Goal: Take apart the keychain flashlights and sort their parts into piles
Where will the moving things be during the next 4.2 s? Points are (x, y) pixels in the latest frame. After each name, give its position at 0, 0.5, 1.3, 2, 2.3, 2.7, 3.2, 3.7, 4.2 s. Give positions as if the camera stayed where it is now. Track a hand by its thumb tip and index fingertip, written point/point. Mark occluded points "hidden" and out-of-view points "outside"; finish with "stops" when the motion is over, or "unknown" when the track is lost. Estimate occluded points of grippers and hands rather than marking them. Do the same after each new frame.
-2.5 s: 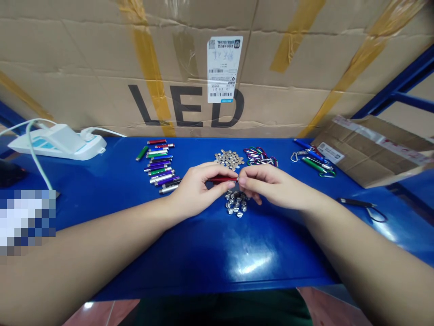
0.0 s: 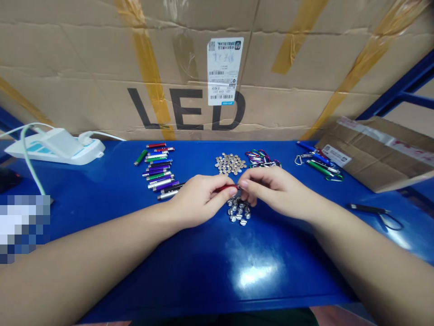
red flashlight body: (225, 187) (224, 187) (224, 185) (218, 176) (217, 176) (218, 176) (219, 178) (234, 175) hidden
silver flashlight end cap: (239, 186) (237, 186) (240, 183) (245, 188) (247, 190) (250, 192) (239, 194) hidden hidden
left hand: (235, 190)/(234, 195) (234, 189)/(230, 196) (233, 188)/(233, 192) (226, 178)/(230, 175) (226, 178)/(230, 176) (227, 178)/(230, 175) (228, 181)/(232, 177) (233, 178)/(244, 172) (229, 172)/(241, 179)
right hand: (236, 187)/(241, 195) (235, 189)/(237, 183) (235, 191)/(236, 183) (280, 189)/(275, 190) (286, 190)/(281, 190) (256, 193)/(252, 196) (241, 193)/(238, 195) (245, 154)/(228, 169) (237, 163)/(230, 165)

